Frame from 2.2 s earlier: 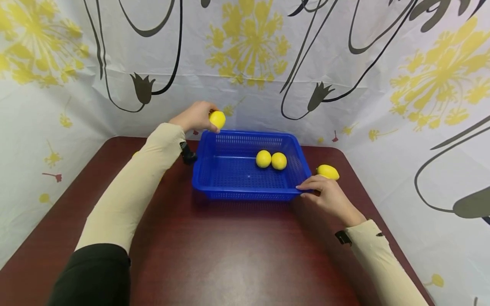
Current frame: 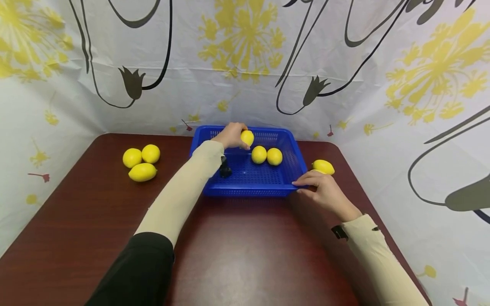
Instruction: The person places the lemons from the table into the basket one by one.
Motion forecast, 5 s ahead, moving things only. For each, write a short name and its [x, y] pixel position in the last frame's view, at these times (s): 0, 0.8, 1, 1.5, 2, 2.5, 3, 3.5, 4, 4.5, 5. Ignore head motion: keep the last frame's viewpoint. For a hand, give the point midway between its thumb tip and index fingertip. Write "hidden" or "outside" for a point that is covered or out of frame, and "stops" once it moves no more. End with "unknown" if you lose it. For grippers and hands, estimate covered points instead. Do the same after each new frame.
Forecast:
yellow lemon: [247, 138] [246, 149] [245, 151] [244, 152] [244, 153] stops
left hand: [254, 140] [253, 151] [252, 152] [251, 154] [251, 154] [250, 151] [249, 137] [244, 127] [236, 125] [219, 121] [199, 121]

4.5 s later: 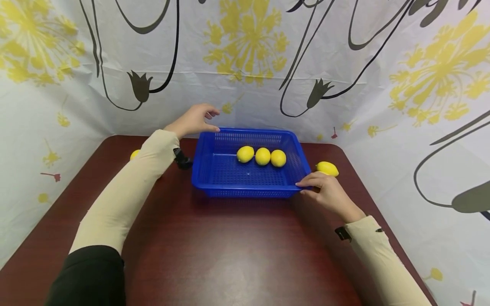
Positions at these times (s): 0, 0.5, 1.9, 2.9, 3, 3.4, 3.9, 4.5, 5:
left hand: [224, 123] [205, 123] [163, 157] [160, 172] [159, 172] [159, 175] [157, 174] stops

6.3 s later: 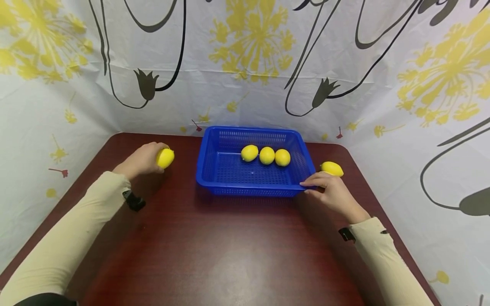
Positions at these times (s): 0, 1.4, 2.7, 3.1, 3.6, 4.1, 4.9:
yellow lemon: [164, 158] [191, 125] [224, 118] [232, 121] [237, 128] [240, 135] [241, 144]
left hand: [169, 159] [200, 129] [232, 123] [238, 125] [245, 132] [246, 139] [247, 146]

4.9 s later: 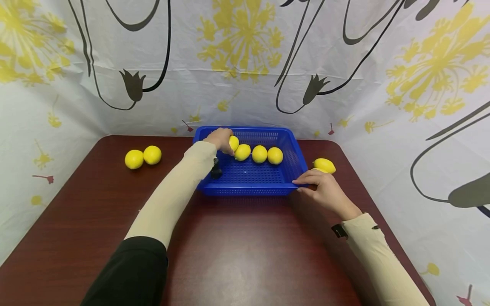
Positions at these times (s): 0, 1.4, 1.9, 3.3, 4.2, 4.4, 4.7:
yellow lemon: [232, 144] [230, 152] stops
left hand: [238, 146] [236, 151] [236, 150] [237, 147] [237, 133] [235, 133] [227, 131]

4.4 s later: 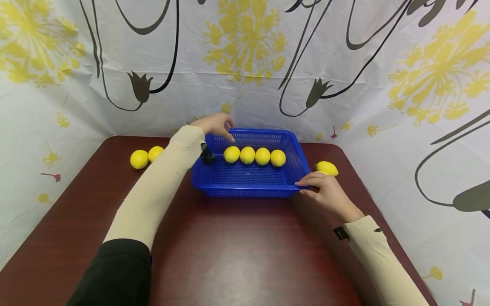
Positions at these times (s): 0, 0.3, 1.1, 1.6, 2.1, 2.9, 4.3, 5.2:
left hand: [239, 134] [231, 132] [201, 128] [183, 139] [175, 148] [163, 149] [168, 159] [169, 159]

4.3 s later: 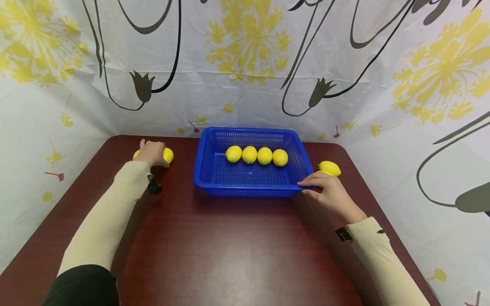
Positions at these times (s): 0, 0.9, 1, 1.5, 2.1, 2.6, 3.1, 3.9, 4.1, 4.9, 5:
yellow lemon: [165, 156] [166, 157] [166, 157] [168, 153] [172, 143] [178, 136] [185, 130] [207, 128] [211, 128] [223, 137] [224, 138]
left hand: [170, 158] [171, 159] [170, 159] [172, 154] [179, 145] [186, 137] [193, 131] [214, 130] [217, 130] [228, 140] [229, 141]

